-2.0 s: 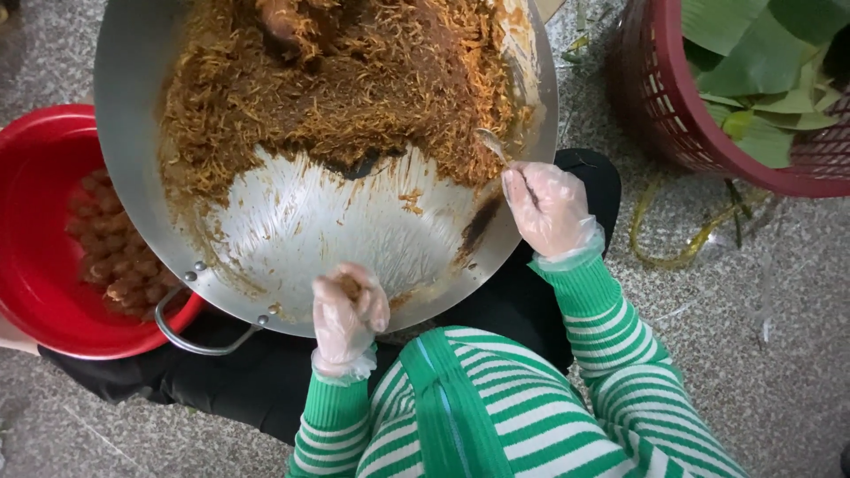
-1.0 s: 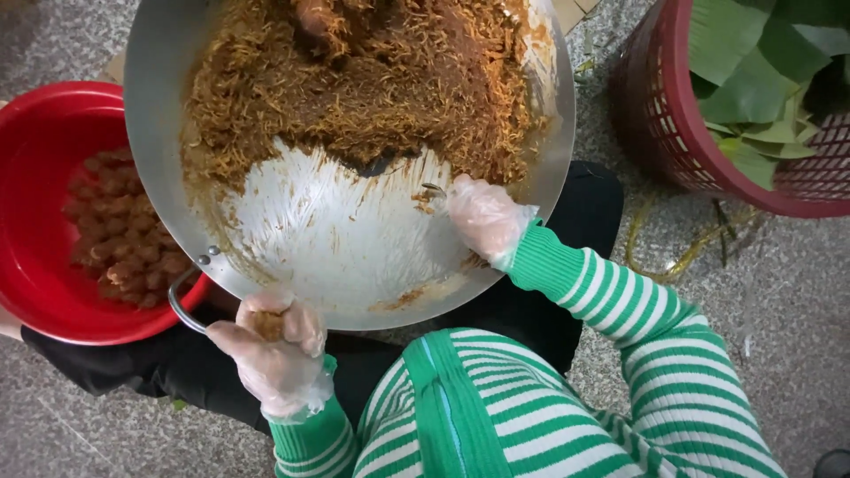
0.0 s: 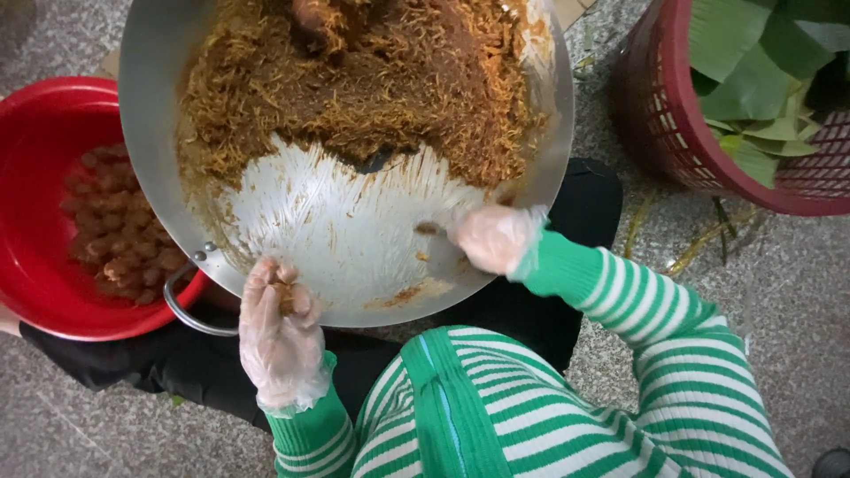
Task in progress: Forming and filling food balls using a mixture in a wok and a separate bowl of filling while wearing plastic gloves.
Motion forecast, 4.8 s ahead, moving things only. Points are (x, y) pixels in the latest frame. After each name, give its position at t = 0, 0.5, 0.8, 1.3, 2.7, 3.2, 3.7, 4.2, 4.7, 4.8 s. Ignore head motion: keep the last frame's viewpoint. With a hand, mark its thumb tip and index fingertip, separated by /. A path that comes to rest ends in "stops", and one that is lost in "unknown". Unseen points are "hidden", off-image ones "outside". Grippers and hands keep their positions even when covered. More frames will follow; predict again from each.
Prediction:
small metal spoon: (441, 230) (434, 254) (486, 204) (431, 202) (489, 175) (477, 190) (437, 244) (415, 254) (439, 229) (440, 224)
brown filling ball: (286, 297) (269, 288) (245, 329) (242, 318) hidden hidden hidden hidden hidden hidden
brown filling ball: hidden hidden hidden hidden hidden hidden (415, 246) (396, 251) (390, 249) (387, 248)
left hand: (267, 289)/(266, 260) (258, 299)/(254, 275) (208, 313)/(249, 321) (214, 311)/(219, 296) (84, 311)/(85, 297) (111, 276)/(57, 290) (308, 258)/(320, 235) (402, 273)/(409, 240) (379, 244)/(393, 231) (379, 247)/(392, 227)
right hand: (423, 232)/(455, 238) (470, 252)/(470, 262) (502, 225)/(508, 216) (447, 214)/(462, 230) (510, 198)/(514, 191) (499, 219)/(508, 213) (463, 243)/(456, 247) (460, 268)/(429, 245) (487, 252)/(465, 226) (486, 248)/(468, 221)

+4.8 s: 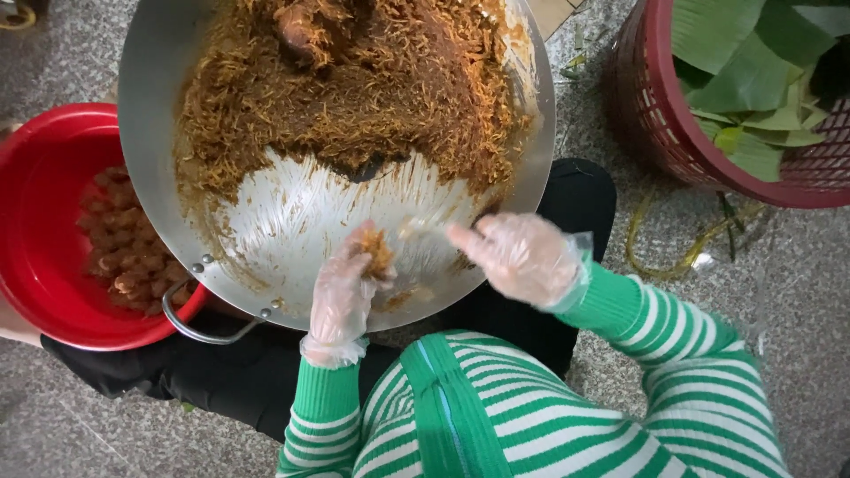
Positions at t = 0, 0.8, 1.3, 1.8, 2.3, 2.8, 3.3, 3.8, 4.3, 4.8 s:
brown filling ball: (376, 252) (381, 264) (354, 264) (336, 271) (350, 271) (351, 262) (352, 252) (348, 262) hidden hidden
left hand: (367, 252)/(380, 232) (368, 244)/(387, 245) (333, 235)/(353, 227) (304, 244)/(336, 231) (329, 249)/(354, 251) (325, 245)/(345, 236) (319, 247)/(347, 221) (320, 256)/(352, 235) (373, 270)/(382, 251) (352, 262)/(360, 245)
right hand: (472, 249)/(456, 223) (468, 238)/(455, 219) (461, 226)/(459, 224) (452, 241)/(443, 224) (447, 255)/(445, 245) (454, 247)/(451, 236) stops

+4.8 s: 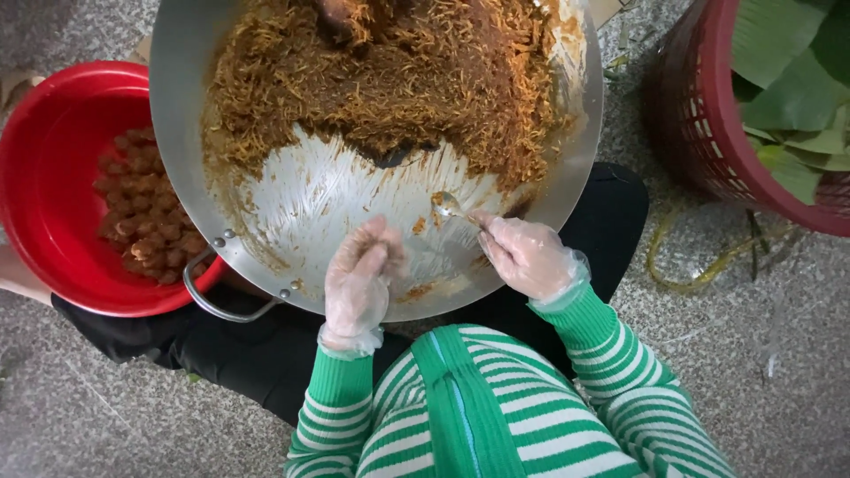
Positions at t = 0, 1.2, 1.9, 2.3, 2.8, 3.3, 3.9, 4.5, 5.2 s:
small metal spoon: (457, 211) (466, 209) (396, 272) (390, 211) (396, 184) (386, 244) (386, 183) (329, 202) (450, 205)
brown filling ball: hidden hidden (244, 312) (206, 324) (198, 329) (195, 327) (180, 345) (179, 325) (176, 315)
left hand: (373, 246)/(382, 229) (320, 255)/(349, 237) (211, 301)/(226, 281) (171, 322)/(186, 301) (156, 323)/(173, 308) (158, 320)/(169, 306) (130, 336)/(141, 317) (135, 322)/(137, 300) (123, 325)/(154, 298)
right hand: (481, 239)/(478, 223) (486, 237)/(489, 233) (430, 265)/(412, 273) (427, 223)/(420, 235) (410, 199)/(406, 207) (425, 268)/(420, 267) (426, 199)/(409, 194) (368, 221)/(338, 210) (487, 211)/(480, 209)

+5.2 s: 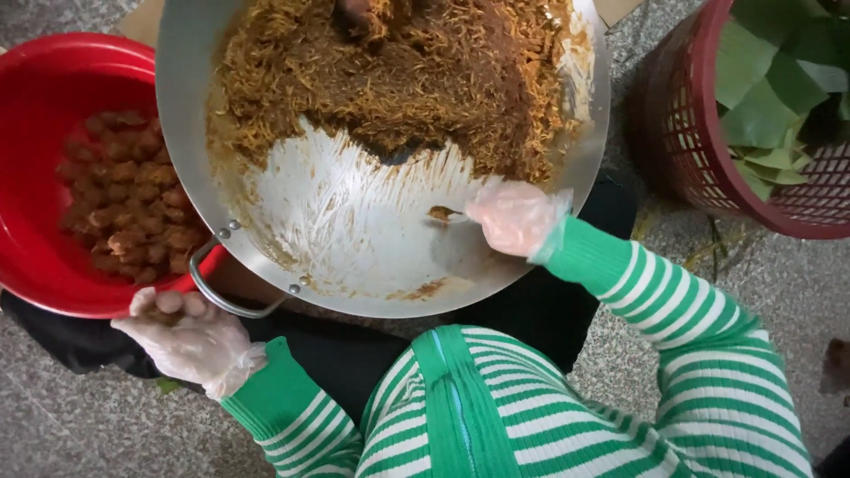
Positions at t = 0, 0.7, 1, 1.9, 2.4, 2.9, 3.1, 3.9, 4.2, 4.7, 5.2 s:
small metal spoon: (453, 212) (514, 169) (515, 147) (502, 150) (488, 166) (447, 248) (430, 265) (436, 267) (443, 257) (529, 176) (524, 180)
brown filling ball: hidden hidden hidden hidden hidden (425, 252) (416, 268) (423, 270) (418, 265) (397, 271) (381, 253)
left hand: (108, 326)/(144, 298) (113, 267)/(126, 263) (115, 298)/(128, 246) (49, 396)/(66, 296) (155, 348)/(196, 273) (353, 244)/(383, 220) (407, 259)/(431, 240) (411, 247)/(428, 244) (402, 239)/(421, 235) (401, 249)/(401, 214) (382, 243)/(372, 213)
right hand: (489, 220)/(482, 217) (578, 154)/(585, 157) (535, 168)/(532, 157) (519, 171)/(527, 164) (500, 180)/(507, 178) (465, 258)/(456, 254) (467, 270)/(445, 252) (470, 278)/(447, 254) (478, 266)/(460, 245) (549, 213)/(540, 191) (542, 213)/(534, 193)

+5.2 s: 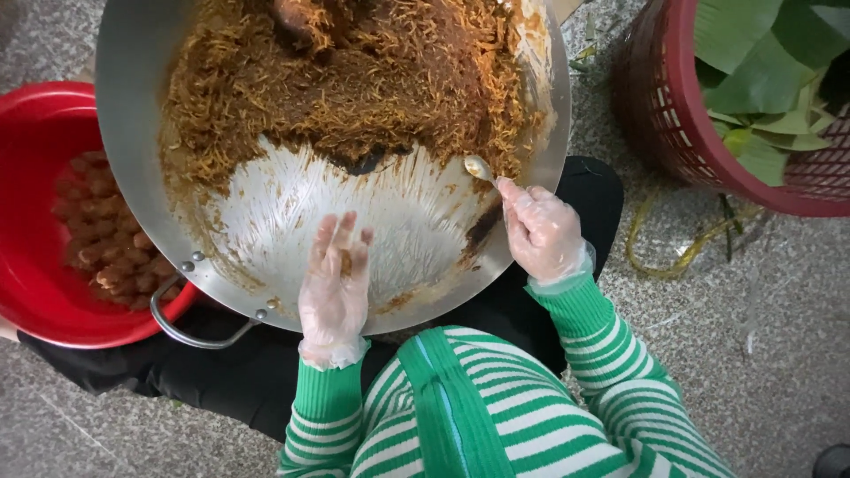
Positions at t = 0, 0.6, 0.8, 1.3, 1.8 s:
brown filling ball: (344, 263) (340, 281) (353, 284) hidden hidden
left hand: (343, 253)/(332, 224) (314, 251)/(370, 261) (343, 252)/(340, 217) (322, 247)/(332, 243) (304, 256)/(337, 239)

